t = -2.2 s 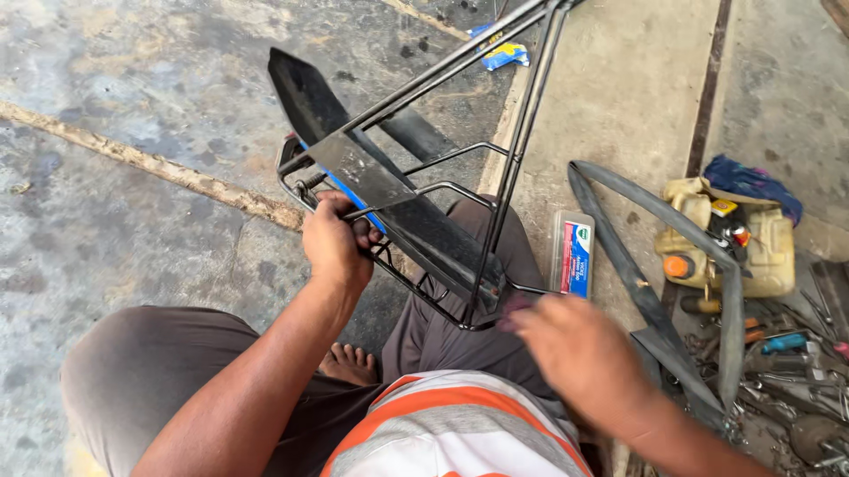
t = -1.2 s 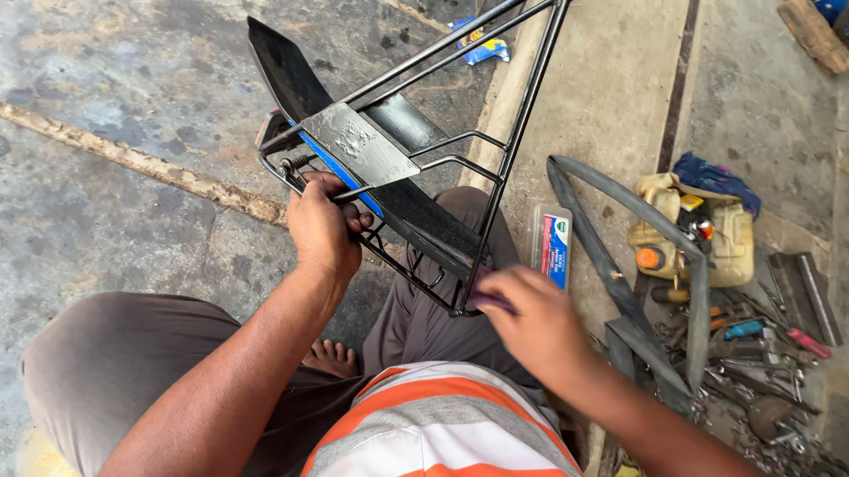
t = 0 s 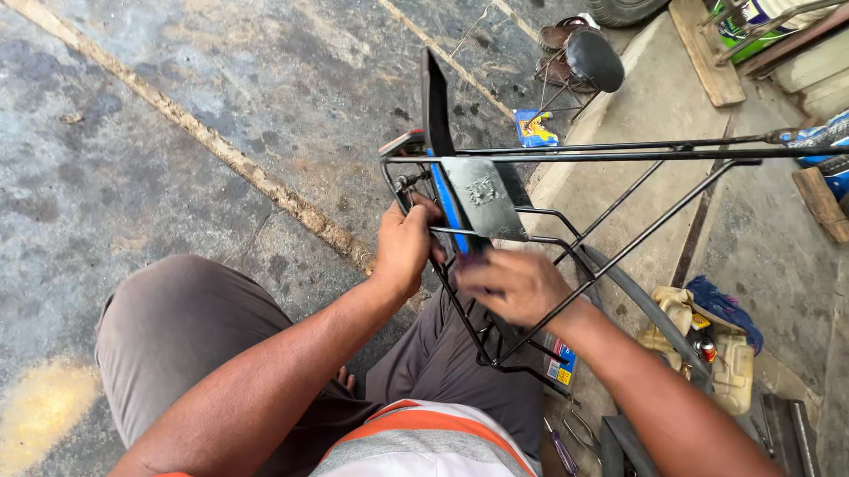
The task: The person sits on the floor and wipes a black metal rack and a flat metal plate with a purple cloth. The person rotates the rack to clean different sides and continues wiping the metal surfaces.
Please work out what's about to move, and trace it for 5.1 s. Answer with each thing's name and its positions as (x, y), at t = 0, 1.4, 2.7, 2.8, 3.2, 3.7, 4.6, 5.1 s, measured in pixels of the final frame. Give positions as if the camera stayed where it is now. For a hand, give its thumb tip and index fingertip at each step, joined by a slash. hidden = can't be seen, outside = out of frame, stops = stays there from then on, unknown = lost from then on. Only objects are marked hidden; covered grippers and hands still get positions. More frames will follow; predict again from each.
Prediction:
black metal bicycle rack with mudguard: (471, 225) (452, 238) (478, 227) (482, 229) (486, 243) (491, 250) (486, 250) (476, 240)
purple cloth: (470, 269) (501, 319) (520, 222) (523, 151) (527, 105) (520, 100) (512, 157) (493, 213)
left hand: (424, 211)/(433, 213) (399, 195)/(410, 200) (425, 204)/(429, 200) (435, 204)/(442, 189) (443, 214)/(456, 202) (449, 216)/(457, 206) (438, 213)/(446, 206) (436, 216)/(443, 207)
right hand: (470, 293)/(463, 279) (512, 321)/(521, 315) (534, 237)/(540, 212) (531, 174)/(535, 133) (513, 164)/(516, 121) (527, 117)/(533, 85) (514, 229)/(511, 183) (497, 257)/(489, 230)

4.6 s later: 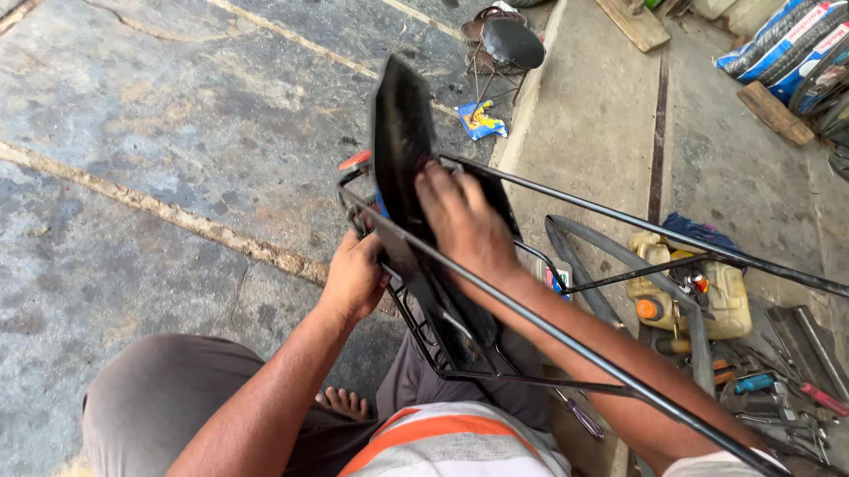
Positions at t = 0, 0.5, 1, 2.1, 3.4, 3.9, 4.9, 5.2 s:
black metal bicycle rack with mudguard: (438, 258) (425, 251) (428, 255) (429, 254) (420, 252) (425, 259) (411, 252) (410, 245)
purple cloth: (426, 167) (431, 222) (432, 228) (379, 184) (408, 227) (407, 227) hidden hidden
left hand: (383, 235)/(390, 226) (382, 237)/(386, 228) (385, 239)/(393, 230) (384, 230)/(386, 226) (383, 237)/(386, 233) (389, 242)/(392, 240) (374, 244)/(375, 240) (372, 239)/(369, 236)
right hand: (448, 232)/(432, 191) (446, 262)/(432, 239) (445, 256)/(431, 231) (378, 196)/(376, 179) (409, 257)/(409, 247) (420, 262)/(416, 240) (462, 334)/(465, 324) (447, 307)/(446, 296)

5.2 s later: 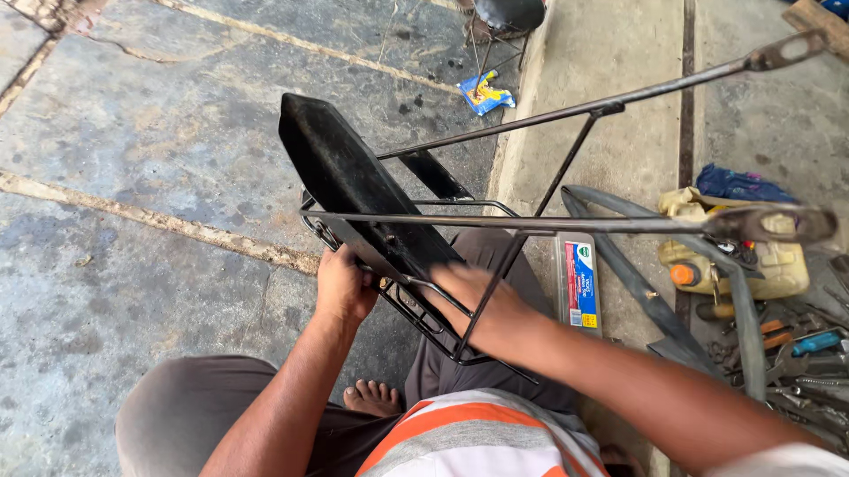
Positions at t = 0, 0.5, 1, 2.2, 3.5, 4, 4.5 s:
purple cloth: hidden (411, 256) (394, 277) (438, 293) (451, 270) (457, 302) (448, 293)
right hand: (436, 302)/(434, 291) (421, 284)/(417, 276) (411, 286)/(408, 277) (455, 326)/(453, 311) (471, 284)/(467, 269) (454, 322)/(450, 283) (459, 306)/(451, 293)

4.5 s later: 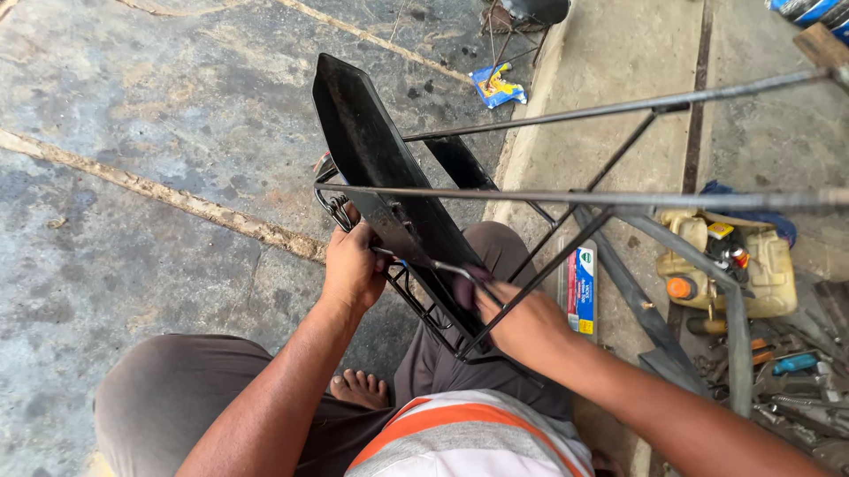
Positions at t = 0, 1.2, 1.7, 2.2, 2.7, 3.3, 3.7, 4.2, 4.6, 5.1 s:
purple cloth: (468, 285) (445, 253) (500, 312) (513, 305) (517, 312) (507, 296) (436, 211) (478, 302) (476, 312) (494, 322)
right hand: (479, 299)/(471, 285) (477, 300)/(474, 286) (515, 334)/(496, 303) (536, 335)/(525, 310) (546, 335)/(532, 312) (520, 328)/(511, 301) (464, 256)/(454, 229) (501, 326)/(483, 309) (493, 324)/(490, 309) (518, 353)/(502, 339)

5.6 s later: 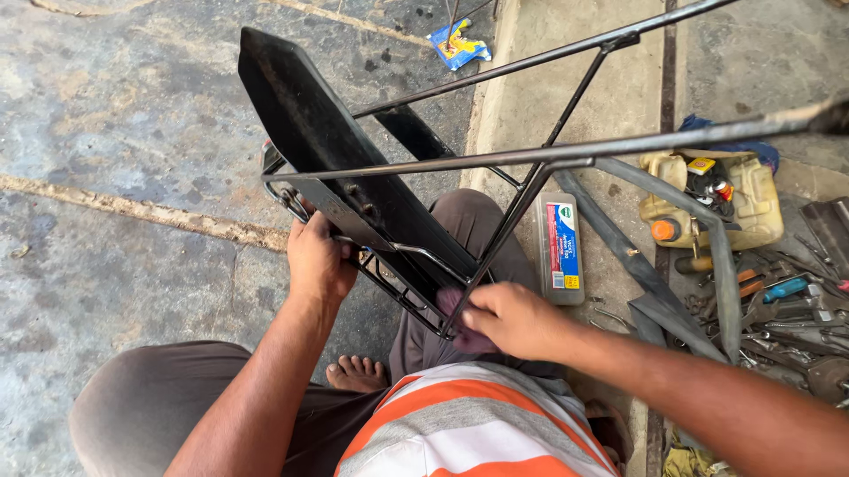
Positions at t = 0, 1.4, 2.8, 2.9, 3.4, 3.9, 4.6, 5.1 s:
purple cloth: (462, 322) (459, 280) (461, 256) (456, 274) (472, 267) (480, 273) (484, 287) (488, 285)
left hand: (330, 208)/(325, 199) (330, 208)/(328, 207) (328, 213)/(335, 212) stops
right hand: (474, 321)/(478, 324) (486, 292)/(479, 278) (484, 281)/(469, 264) (477, 292)/(458, 281) (480, 287)/(465, 281) (488, 281)/(473, 279) (501, 312)/(476, 306) (503, 307)/(490, 288)

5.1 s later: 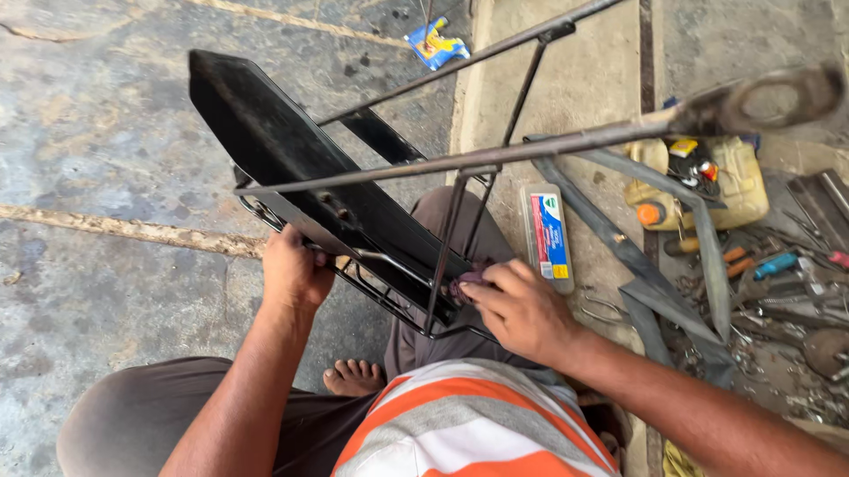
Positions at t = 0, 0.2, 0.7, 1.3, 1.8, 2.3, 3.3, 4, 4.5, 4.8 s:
black metal bicycle rack with mudguard: (353, 209) (359, 213) (363, 211) (363, 213) (366, 211) (364, 207) (362, 207) (362, 211) (365, 204) (373, 215)
purple cloth: (470, 284) (472, 285) (466, 290) (463, 295) (396, 244) (420, 267) (398, 287) (446, 228) (461, 278) (327, 139)
left hand: (307, 224)/(314, 222) (306, 222)/(305, 220) (306, 220)/(302, 220) (309, 221)/(308, 218) (313, 217)/(312, 212) (310, 214)/(309, 212) (313, 214)/(312, 201) (313, 214)/(311, 200) (314, 209)/(314, 202) (329, 214)/(328, 205)
right hand: (486, 304)/(472, 287) (480, 316)/(465, 299) (474, 318)/(465, 312) (474, 332)/(453, 315) (426, 279)/(396, 268) (458, 317)/(443, 310) (383, 271)/(384, 281) (455, 271)/(445, 254) (481, 293)/(465, 274) (370, 183)/(334, 143)

